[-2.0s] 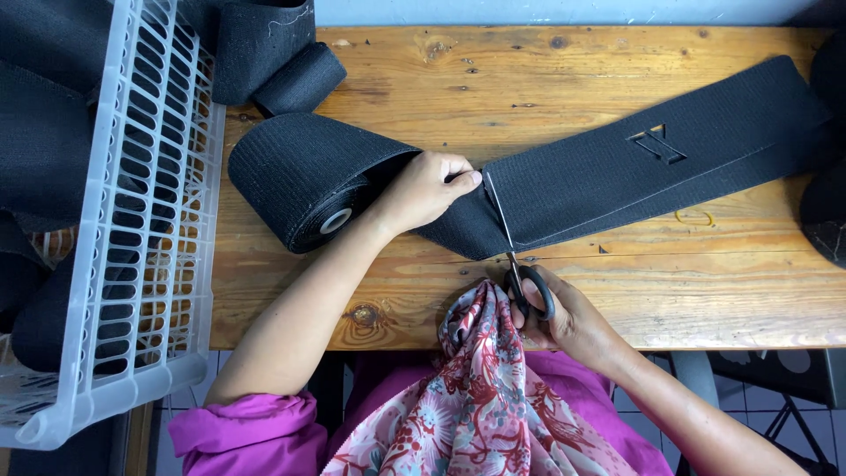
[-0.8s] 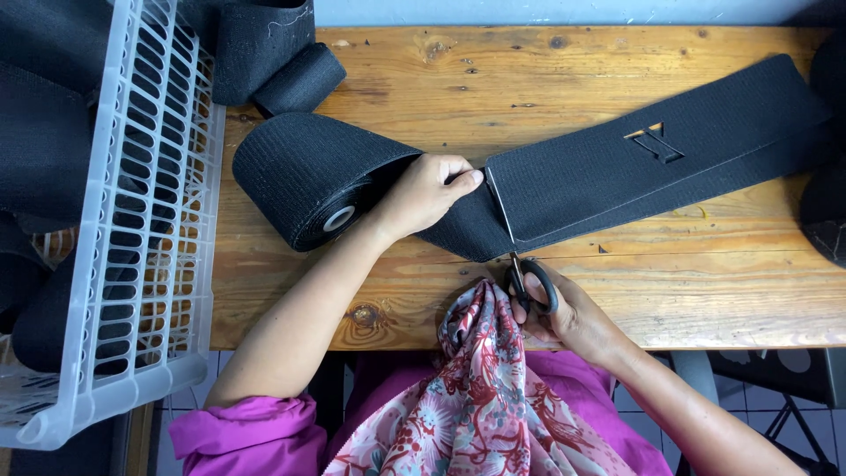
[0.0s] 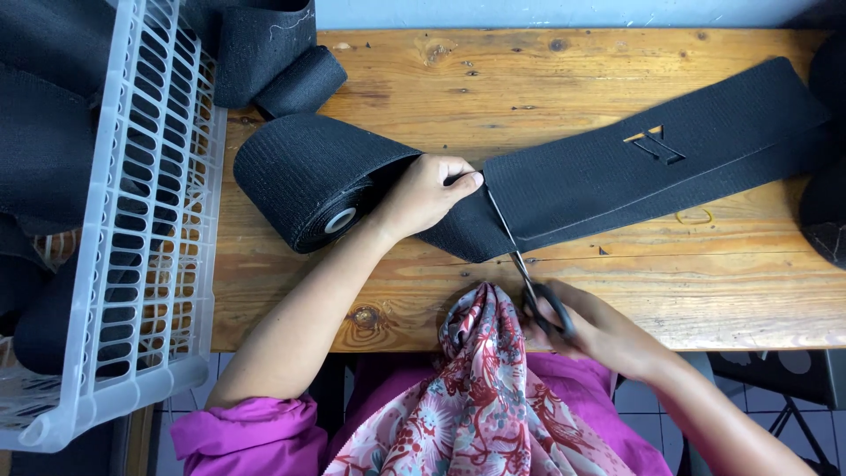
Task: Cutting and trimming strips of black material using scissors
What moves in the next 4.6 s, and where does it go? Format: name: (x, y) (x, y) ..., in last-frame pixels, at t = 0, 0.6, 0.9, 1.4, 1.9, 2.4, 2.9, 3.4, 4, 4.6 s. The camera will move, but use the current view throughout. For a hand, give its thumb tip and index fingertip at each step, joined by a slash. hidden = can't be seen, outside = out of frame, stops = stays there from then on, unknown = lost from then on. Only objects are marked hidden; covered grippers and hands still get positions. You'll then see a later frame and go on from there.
black-handled scissors: (525, 275) (577, 287) (560, 281) stops
roll of black webbing: (311, 182) (296, 179) (291, 174) (285, 168) (288, 168) (285, 168) (285, 169) (285, 167) (272, 171) (258, 170)
black strip with logo cutout: (646, 153) (646, 153) (646, 153) (641, 141) (639, 142) (639, 142) (640, 147) (645, 153) (597, 152) (578, 151)
left hand: (480, 176)/(483, 186) (481, 171)/(470, 181) (469, 170)/(468, 172) (462, 163)/(464, 160) (458, 156)/(463, 157) (451, 160)/(459, 156) (451, 161)/(461, 155) (455, 161)/(458, 156) (444, 162)/(444, 161) (426, 157)/(424, 155)
right hand: (543, 303)/(537, 322) (602, 315)/(613, 308) (615, 284)/(602, 274) (527, 208)/(504, 159) (513, 227)/(495, 160) (504, 225)/(492, 157) (501, 221)/(490, 153) (501, 224)/(491, 156) (738, 109)/(766, 86) (767, 123)/(780, 105)

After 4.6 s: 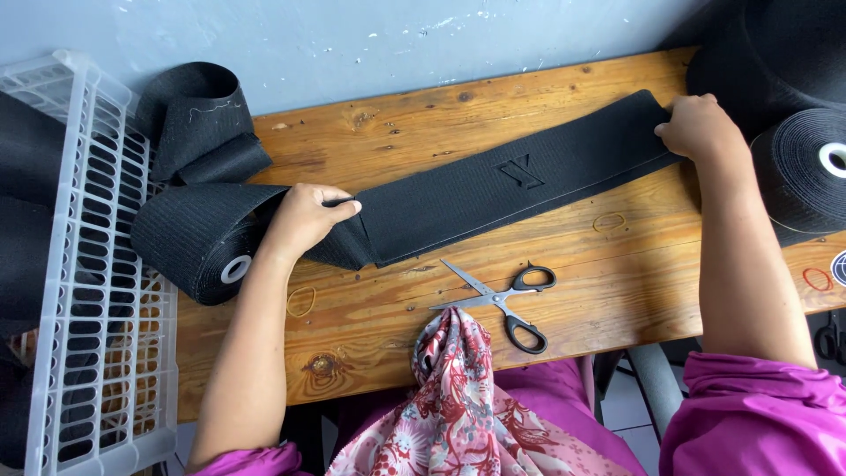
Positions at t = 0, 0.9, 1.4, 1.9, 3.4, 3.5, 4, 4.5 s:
roll of black webbing: (204, 242) (204, 243) (209, 244) (221, 236) (207, 295) stops
black strip with logo cutout: (516, 177) (519, 177) (531, 153) (551, 149) stops
left hand: (357, 206)/(358, 205) (361, 210)/(360, 203) (382, 211)/(379, 210) (416, 212)/(413, 208) (430, 247)/(398, 217) (427, 252)/(403, 216) (427, 247)/(429, 218) (426, 242)/(436, 225)
right hand: (661, 129)/(670, 112) (684, 139)/(659, 107) (669, 85)/(662, 55) (517, 159)/(503, 145) (460, 224)/(438, 195) (460, 224)/(439, 195) (458, 227)/(450, 210) (481, 235)/(480, 223)

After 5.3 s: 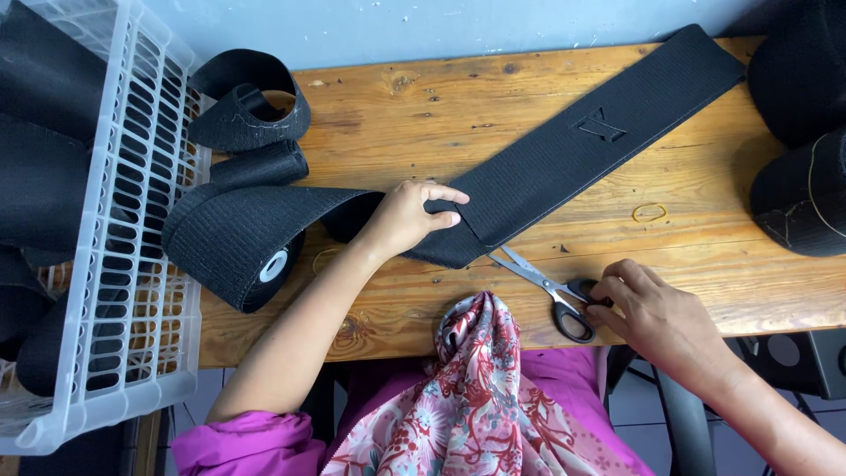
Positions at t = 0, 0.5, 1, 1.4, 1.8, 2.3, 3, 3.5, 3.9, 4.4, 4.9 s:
black-handled scissors: (553, 288) (576, 297) (558, 308) (527, 286) (518, 270) (519, 268) (513, 267) stops
left hand: (457, 219)/(467, 201) (458, 217)/(467, 200) (461, 217)/(471, 200) (464, 217)/(474, 199) (463, 217)/(473, 197) (467, 219)/(479, 198) (454, 204)/(451, 202) (456, 203)/(447, 219) (476, 216)/(459, 207) (484, 242)/(465, 201) (495, 233)/(468, 198)
right hand: (594, 314)/(598, 292) (600, 330)/(610, 314) (606, 332)/(593, 364) (564, 283)/(528, 335) (540, 273)/(521, 311) (525, 264)/(525, 312) (517, 273)/(523, 313) (509, 278)/(522, 315) (513, 277)/(526, 314) stops

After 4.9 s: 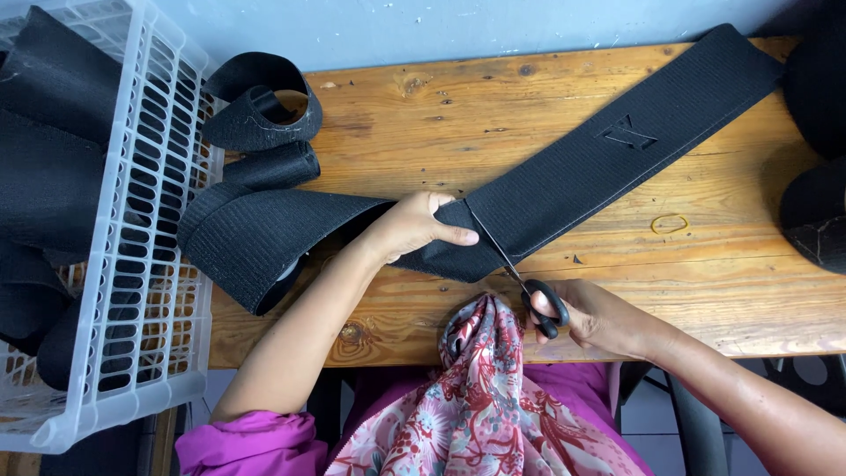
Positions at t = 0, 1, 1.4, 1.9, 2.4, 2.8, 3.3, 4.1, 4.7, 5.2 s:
left hand: (502, 246)/(476, 207) (499, 246)/(477, 216) (502, 239)/(470, 205) (502, 237)/(480, 208) (491, 238)/(478, 226) (487, 236)/(475, 223) (487, 234)/(476, 221) (487, 235)/(476, 224) (486, 236)/(475, 225) (491, 230)/(487, 225)

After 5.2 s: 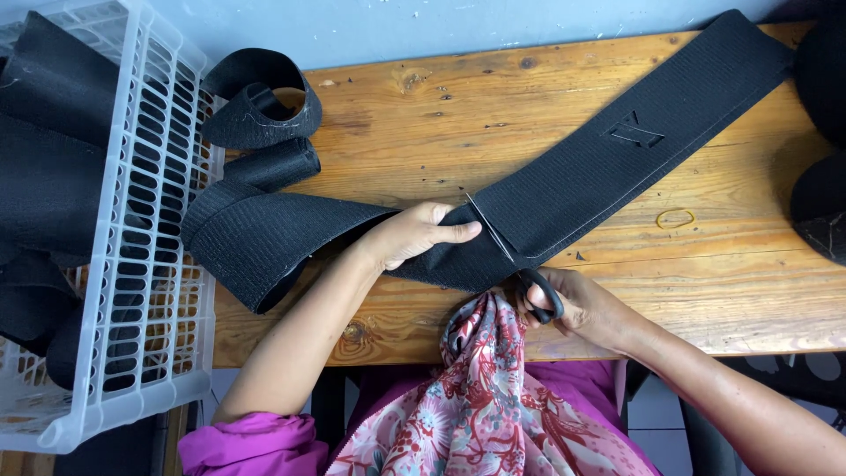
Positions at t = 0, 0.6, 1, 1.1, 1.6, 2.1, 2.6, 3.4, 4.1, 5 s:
black-handled scissors: (513, 264) (511, 264) (510, 262) (511, 262) (509, 260) (510, 260) (511, 259) (515, 284) (638, 274) (654, 279)
black strip with logo cutout: (634, 135) (634, 135) (634, 135) (634, 135) (634, 135) (634, 135) (634, 135) (634, 135) (634, 135) (618, 150)
left hand: (493, 227)/(489, 222) (499, 233)/(494, 211) (498, 234)/(492, 210) (500, 235)/(490, 210) (496, 238)/(486, 214) (498, 242)/(487, 217) (498, 245)/(486, 215) (476, 250)/(476, 230) (420, 92)/(392, 33) (425, 204)/(443, 202)
right hand: (526, 289)/(531, 309) (521, 295)/(527, 312) (522, 283)/(522, 311) (522, 282)/(521, 309) (513, 286)/(518, 307) (519, 285)/(523, 310) (520, 274)/(519, 308) (522, 309)/(534, 332) (669, 295)/(673, 269) (550, 243)/(517, 168)

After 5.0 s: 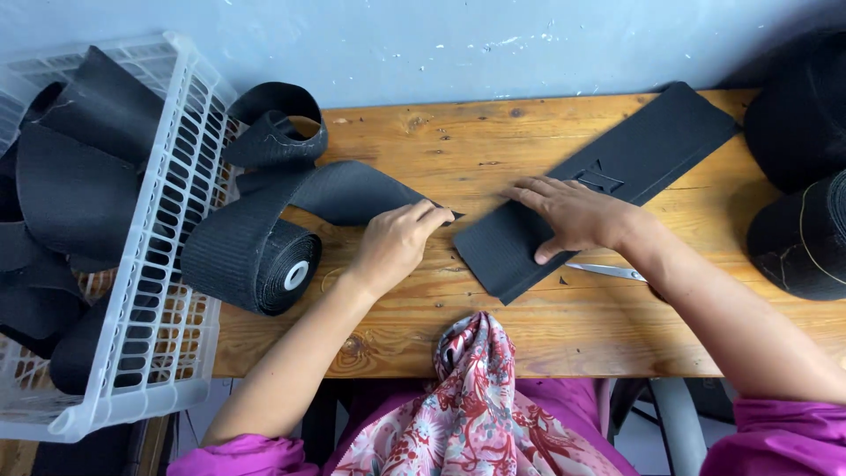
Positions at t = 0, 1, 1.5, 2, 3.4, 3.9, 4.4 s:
black strip with logo cutout: (598, 182) (522, 96) (507, 87) (621, 56) (631, 89) (513, 236) (518, 230)
left hand: (428, 224)/(444, 223) (426, 137)/(414, 99) (436, 157)/(420, 124) (435, 198)/(435, 166) (519, 226)/(521, 195) (453, 134)/(442, 134) (451, 145)/(435, 124)
right hand: (540, 265)/(510, 197) (484, 93)/(492, 46) (531, 83)/(550, 65) outside outside (497, 173)/(496, 161) (471, 138)/(488, 132)

